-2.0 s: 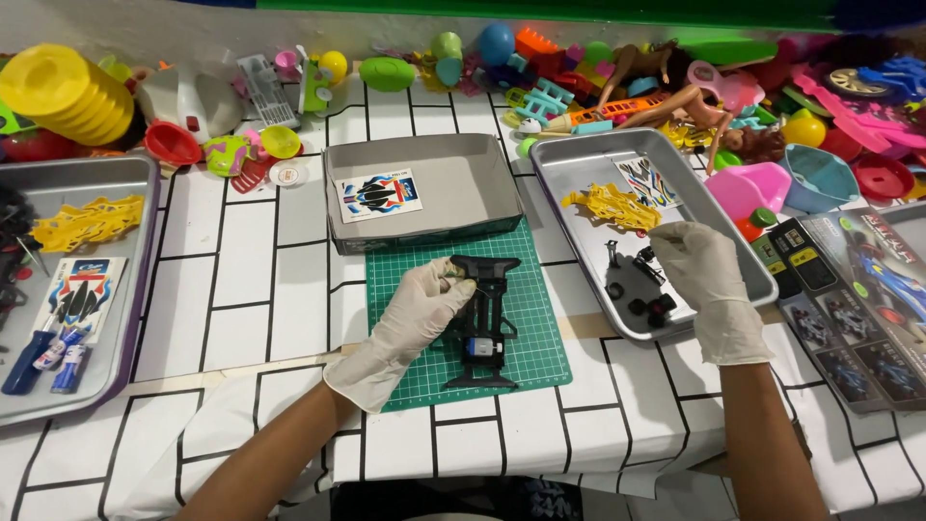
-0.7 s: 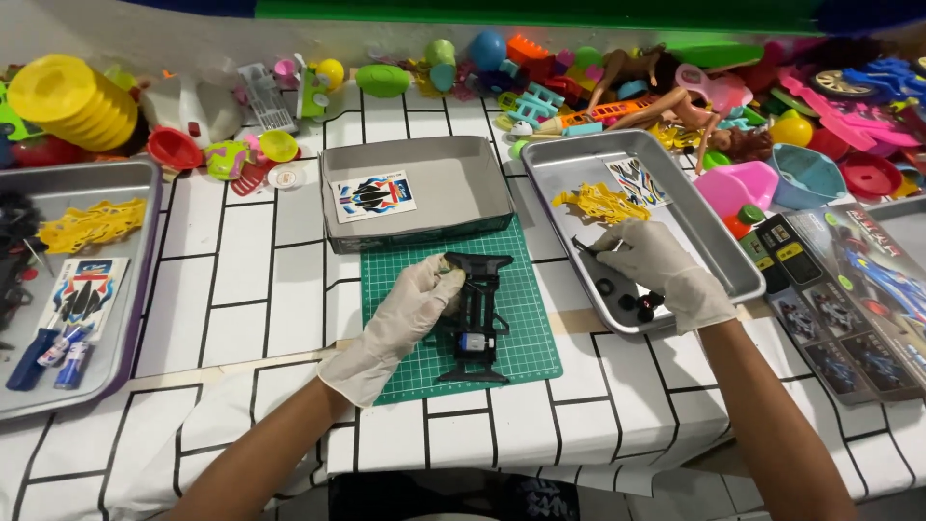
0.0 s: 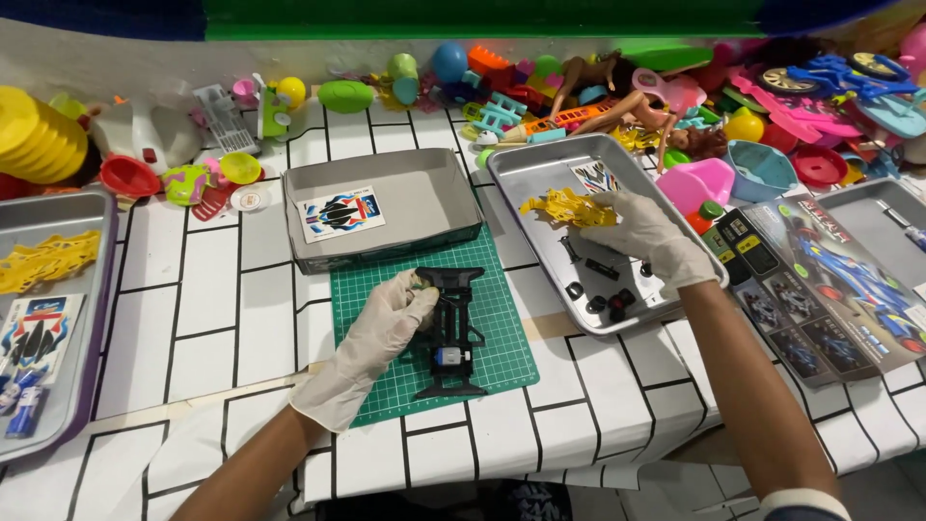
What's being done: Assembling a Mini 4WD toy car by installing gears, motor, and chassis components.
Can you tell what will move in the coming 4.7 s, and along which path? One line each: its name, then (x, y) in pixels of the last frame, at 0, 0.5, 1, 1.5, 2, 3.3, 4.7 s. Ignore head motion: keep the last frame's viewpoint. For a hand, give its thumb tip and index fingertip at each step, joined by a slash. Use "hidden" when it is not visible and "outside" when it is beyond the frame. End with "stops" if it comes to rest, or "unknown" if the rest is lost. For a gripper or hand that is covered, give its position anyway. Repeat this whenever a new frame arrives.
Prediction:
yellow car body shell: (573, 208) (631, 151) (638, 250) stops
left hand: (438, 291)/(435, 299) (437, 291)/(437, 299) (434, 290)/(436, 295) (434, 291)/(432, 298) (434, 293)/(437, 292) (434, 296)/(435, 290) (443, 299)/(455, 286)
right hand: (587, 234)/(591, 198) (639, 173)/(645, 172) (604, 194)/(612, 190) (555, 195)/(550, 182) (468, 296)/(461, 256) (472, 287)/(487, 241) (456, 300)/(453, 269)

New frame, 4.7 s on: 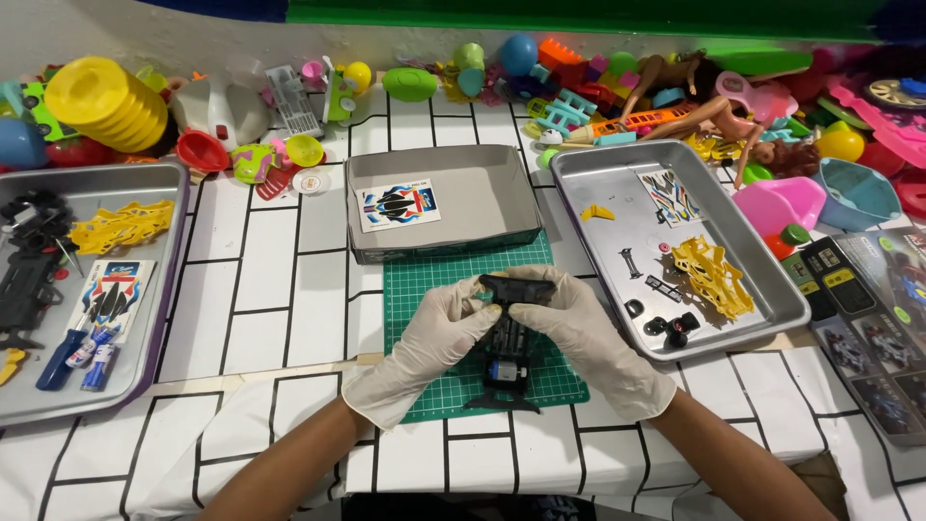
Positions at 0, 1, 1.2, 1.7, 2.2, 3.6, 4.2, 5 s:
black toy car chassis: (511, 340) (506, 333) (504, 333) (501, 334) (501, 336) (496, 326) stops
flat black plastic strip: (663, 288) (657, 280) (656, 278) (586, 270) hidden (576, 271) (548, 299) (555, 297)
left hand: (500, 308)/(512, 296) (492, 294)/(482, 302) (489, 295)/(484, 302) (486, 295)/(481, 302) (487, 302)/(488, 300) (478, 289)/(476, 294) stops
right hand: (513, 310)/(511, 277) (632, 264)/(631, 245) (657, 283)/(662, 258) (603, 278)/(599, 257) (512, 311)/(510, 297) (570, 279)/(571, 267) (550, 304)/(533, 286) (557, 308)/(545, 293)

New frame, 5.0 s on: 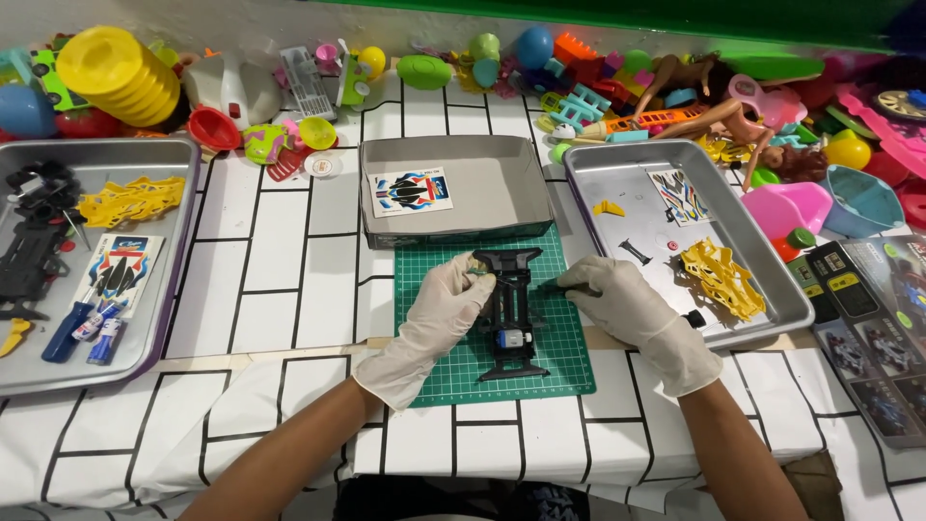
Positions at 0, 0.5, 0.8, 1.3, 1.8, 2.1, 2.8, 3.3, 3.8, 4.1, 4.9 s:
black toy car chassis: (509, 314) (510, 315) (515, 321) (519, 325) (516, 321) (516, 327) (520, 323) (524, 316) (538, 329) (532, 335) (507, 312)
flat black plastic strip: (569, 288) (581, 268) (546, 283) hidden hidden hidden hidden hidden hidden hidden hidden
left hand: (494, 277)/(493, 285) (495, 278)/(491, 284) (501, 287)/(506, 283) (505, 295)/(512, 287) (502, 283)/(503, 286) (505, 289)/(498, 298) (506, 290)/(509, 290) (511, 302)/(513, 293) (519, 335)/(525, 305) (520, 339)/(524, 319) (495, 281)/(497, 275)
right hand: (569, 299)/(557, 285) (584, 280)/(579, 269) (546, 296)/(545, 266) (535, 302)/(540, 260) (546, 293)/(545, 277) (542, 291)/(538, 289) (544, 291)/(544, 288) (546, 295)/(549, 294) (547, 322)/(556, 302) (541, 332)/(546, 306) (635, 239)/(637, 232)

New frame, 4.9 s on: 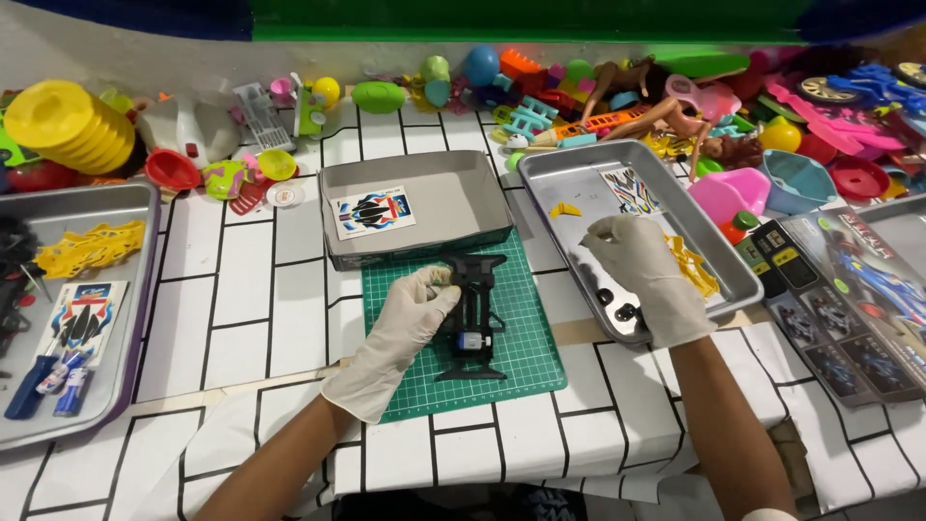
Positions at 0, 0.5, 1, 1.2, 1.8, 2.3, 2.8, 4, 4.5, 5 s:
black toy car chassis: (473, 317) (474, 319) (472, 319) (474, 318) (471, 320) (473, 312) (475, 309) (484, 314) (489, 329) (493, 332)
yellow car body shell: (693, 266) (693, 266) (693, 266) (693, 266) (693, 266) (693, 266) (693, 266) (611, 240) (600, 254) (600, 254)
small yellow plastic piece: (564, 210) (564, 210) (564, 210) (564, 210) (564, 210) (564, 210) (564, 210) (564, 210) (560, 209) (643, 239)
left hand: (458, 288)/(460, 283) (463, 299)/(460, 278) (463, 297)/(462, 277) (461, 295)/(462, 276) (461, 297)/(451, 281) (458, 292)/(453, 271) (464, 298)/(465, 285) (451, 284)/(459, 270) (451, 309)/(445, 288) (460, 300)/(447, 280)
right hand: (587, 234)/(590, 228) (580, 250)/(584, 237) (486, 316)/(482, 302) (479, 316)/(477, 302) (476, 316)/(476, 305) (505, 285)/(505, 278) (504, 290)/(499, 284) (625, 263)/(635, 217) (570, 213)/(570, 187) (649, 254)/(652, 223)

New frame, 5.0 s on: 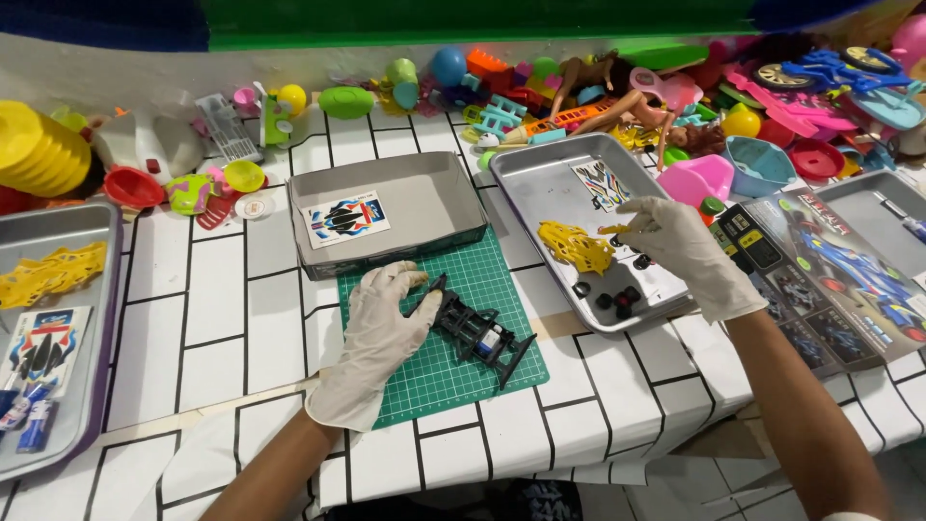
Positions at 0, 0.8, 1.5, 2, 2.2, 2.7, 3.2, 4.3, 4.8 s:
yellow car body shell: (574, 246) (583, 205) (423, 259) (419, 260) (422, 265) (430, 281) (429, 283) (434, 291) (442, 278)
small yellow plastic piece: (615, 229) (602, 219) (462, 296) hidden hidden hidden hidden hidden hidden
left hand: (437, 299)/(423, 280) (433, 293)/(427, 280) (429, 287)/(431, 270) (433, 296)/(428, 263) (433, 296)/(426, 265) (440, 313)/(413, 271) (456, 328)/(434, 279) (453, 333)/(435, 283) (457, 331)/(445, 293)
right hand: (621, 243)/(622, 212) (582, 229)/(583, 217) (465, 314)/(465, 264) (467, 311)/(456, 294) (469, 309)/(471, 281) (470, 313)/(471, 286) (471, 315)/(474, 283) (463, 327)/(449, 300) (468, 325)/(454, 298)

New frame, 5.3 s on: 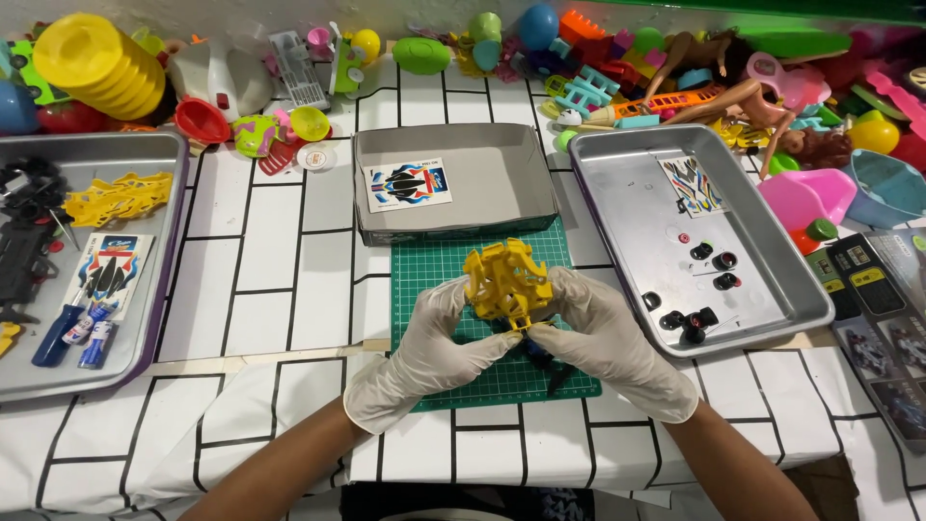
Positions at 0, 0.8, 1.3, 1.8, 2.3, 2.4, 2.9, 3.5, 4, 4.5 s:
yellow car body shell: (508, 282) (507, 279) (497, 276) (488, 245) (576, 276) (582, 284) (543, 298) (559, 312) stops
left hand: (516, 338)/(514, 289) (518, 338)/(511, 282) (519, 340)/(521, 310) (507, 300)/(504, 263) (497, 300)/(477, 294) (499, 308)/(479, 301) (524, 432)/(511, 419) (484, 498)/(474, 481) (467, 513)/(459, 492) (476, 494)/(470, 471)
right hand: (526, 334)/(518, 301) (528, 331)/(518, 286) (530, 337)/(521, 301) (517, 312)/(527, 249) (594, 296)/(591, 261) (602, 311)/(596, 276) (555, 345)/(576, 272) (565, 370)/(595, 271) (739, 253)/(739, 227) (716, 312)/(716, 306)

